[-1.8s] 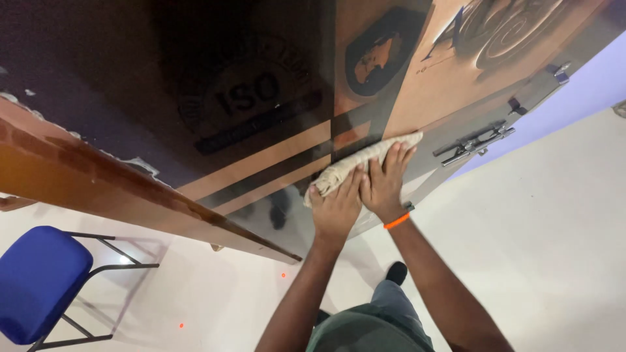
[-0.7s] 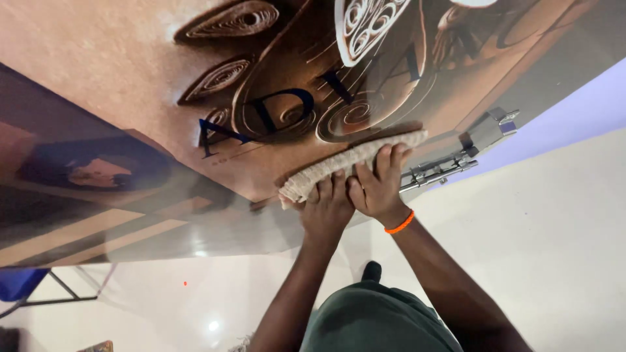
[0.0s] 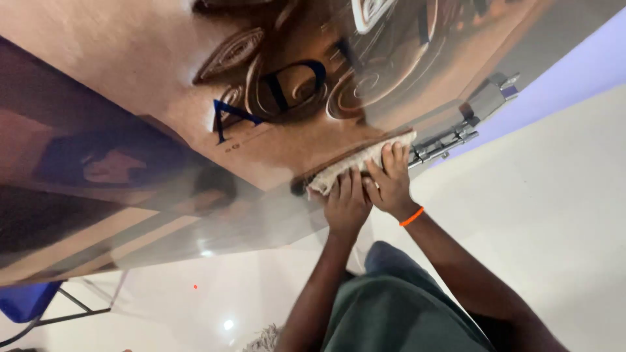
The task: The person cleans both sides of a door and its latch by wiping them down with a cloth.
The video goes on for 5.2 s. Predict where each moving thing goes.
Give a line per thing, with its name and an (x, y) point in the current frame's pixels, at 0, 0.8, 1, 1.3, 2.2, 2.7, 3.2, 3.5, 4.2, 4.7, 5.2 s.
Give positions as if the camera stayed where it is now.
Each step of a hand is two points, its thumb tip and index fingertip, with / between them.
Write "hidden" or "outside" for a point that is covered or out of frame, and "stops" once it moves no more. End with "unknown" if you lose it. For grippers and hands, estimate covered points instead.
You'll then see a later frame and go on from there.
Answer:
beige checked cloth: (362, 159) (475, 134) (452, 142) (559, 30) (533, 126) (536, 150) (537, 148) (537, 172) (587, 197) (529, 199) (515, 214)
left hand: (365, 182)/(353, 169) (470, 155)/(477, 136) (454, 165)/(451, 147) (555, 88)/(566, 44) (564, 151)/(558, 132) (558, 171)/(558, 155) (551, 178)/(550, 161) (525, 200)/(548, 183) (591, 221)/(611, 204) (563, 218)/(558, 206) (541, 232)/(524, 221)
right hand: (367, 178)/(368, 158) (474, 148)/(500, 124) (457, 161)/(472, 136) (573, 77)/(610, 20) (548, 148)/(535, 131) (565, 156)/(553, 137) (553, 151)/(566, 140) (552, 172)/(570, 160) (603, 186)/outside (546, 178)/(552, 154) (527, 223)/(524, 205)

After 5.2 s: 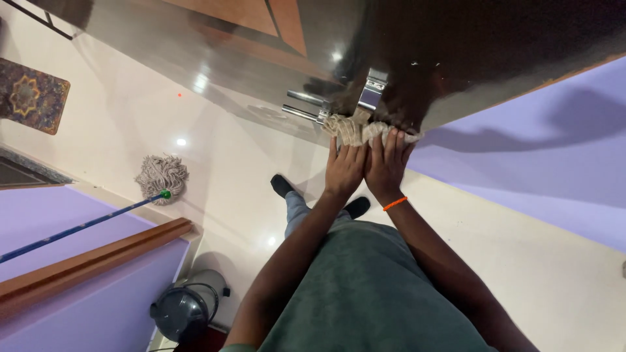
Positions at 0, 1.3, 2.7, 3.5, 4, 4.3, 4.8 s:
beige checked cloth: (366, 132) (427, 110) (314, 110) (306, 79) (239, 64) outside (229, 78)
left hand: (366, 155)/(364, 139) (406, 135)/(409, 118) (294, 119)/(293, 103) (282, 90)/(282, 74) (226, 76)/(212, 49) outside (223, 92)/(213, 79)
right hand: (368, 148)/(379, 133) (410, 143)/(439, 118) (301, 130)/(322, 114) (290, 93)/(314, 84) (235, 91)/(252, 71) (189, 30)/outside (230, 106)/(242, 92)

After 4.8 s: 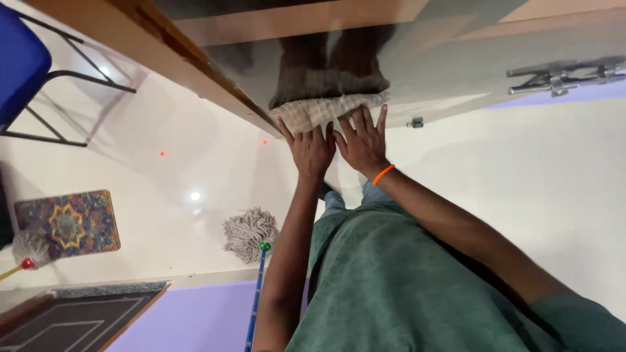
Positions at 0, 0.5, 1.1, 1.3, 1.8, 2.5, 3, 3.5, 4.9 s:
beige checked cloth: (328, 110) (403, 105) (463, 103) (465, 107) (456, 111) (434, 115) (367, 127) (337, 131) (442, 156)
left hand: (328, 125)/(315, 118) (401, 130)/(397, 113) (448, 140)/(452, 113) (454, 143)/(454, 117) (448, 141)/(448, 118) (429, 140)/(415, 121) (359, 152)/(343, 135) (353, 158)/(332, 137) (437, 173)/(437, 154)
right hand: (335, 135)/(342, 117) (408, 127)/(433, 104) (467, 119)/(497, 96) (474, 125)/(508, 102) (468, 127)/(506, 98) (436, 121)/(466, 106) (368, 131)/(395, 120) (353, 130)/(374, 124) (460, 170)/(464, 159)

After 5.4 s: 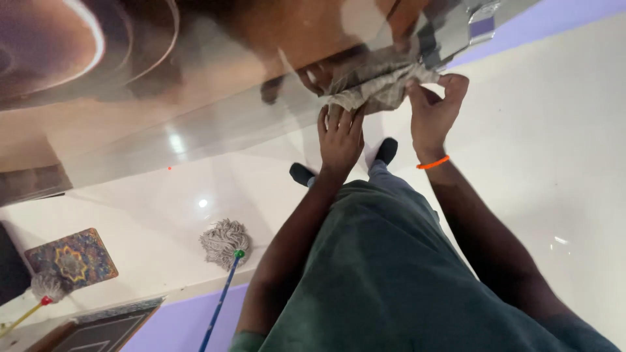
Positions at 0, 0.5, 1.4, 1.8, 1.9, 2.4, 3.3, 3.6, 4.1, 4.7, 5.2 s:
beige checked cloth: (383, 88) (374, 81) (400, 79) (414, 76) (410, 76) (399, 80) (456, 75) (456, 78) (453, 120) (427, 154) (406, 167)
left hand: (357, 120)/(358, 104) (356, 105)/(356, 92) (381, 102)/(384, 88) (393, 101)/(398, 87) (382, 103)/(387, 88) (375, 107)/(376, 86) (445, 94)/(448, 71) (443, 99)/(450, 78) (445, 120)/(428, 101) (422, 162)/(422, 145) (392, 179)/(382, 159)
right hand: (411, 81)/(438, 81) (385, 102)/(398, 75) (416, 85)/(420, 71) (436, 83)/(437, 76) (425, 86)/(428, 79) (410, 95)/(421, 69) (466, 84)/(468, 65) (473, 81)/(473, 71) (463, 119)/(458, 110) (432, 167)/(424, 136) (415, 167)/(415, 157)

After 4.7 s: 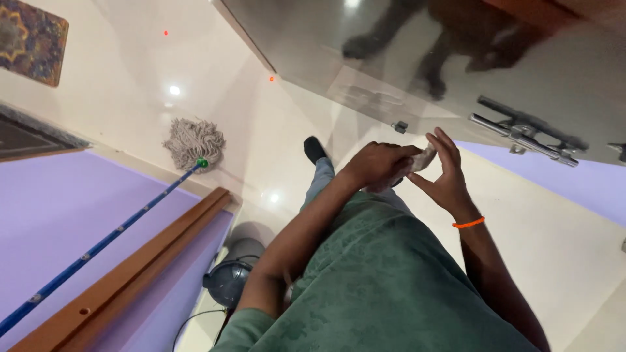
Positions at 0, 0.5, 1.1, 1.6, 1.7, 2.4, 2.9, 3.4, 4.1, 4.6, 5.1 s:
beige checked cloth: (419, 161) (390, 161) (358, 155) (320, 116) (315, 116) (293, 156) (289, 151) (276, 78) outside outside outside
left hand: (409, 165)/(418, 151) (372, 162)/(377, 139) (294, 167)/(285, 161) (248, 145)/(243, 144) (249, 134)/(241, 136) (236, 90)/(240, 82) (269, 157)/(298, 130) (246, 52)/(236, 35) outside outside outside
right hand: (413, 176)/(430, 142) (396, 167)/(402, 159) (365, 158)/(375, 149) (326, 116)/(337, 109) (317, 129)/(326, 124) (283, 156)/(292, 162) (285, 155)/(293, 158) (301, 92)/(322, 79) outside outside outside

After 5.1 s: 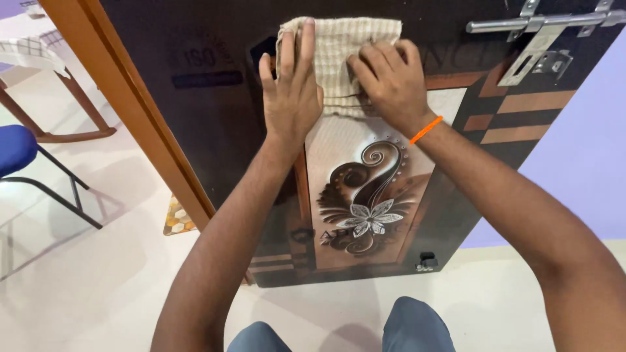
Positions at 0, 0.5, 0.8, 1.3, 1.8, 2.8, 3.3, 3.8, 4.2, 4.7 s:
beige checked cloth: (337, 61) (335, 42) (318, 162) outside (200, 102) (411, 17) (424, 116) (464, 91) (513, 116) (535, 126)
left hand: (296, 78)/(294, 48) (320, 70)/(299, 32) (313, 180)/(295, 160) outside (183, 99)/(144, 75) (403, 44)/outside (420, 129)/(422, 97) (455, 112)/(459, 78) (492, 134)/(507, 103) (516, 140)/(533, 116)
right hand: (362, 72)/(356, 58) (333, 66)/(352, 24) (319, 176)/(327, 152) outside (200, 100)/(225, 72) (409, 52)/(438, 0) (418, 136)/(441, 104) (449, 115)/(481, 84) (494, 134)/(530, 108) (520, 141)/(559, 114)

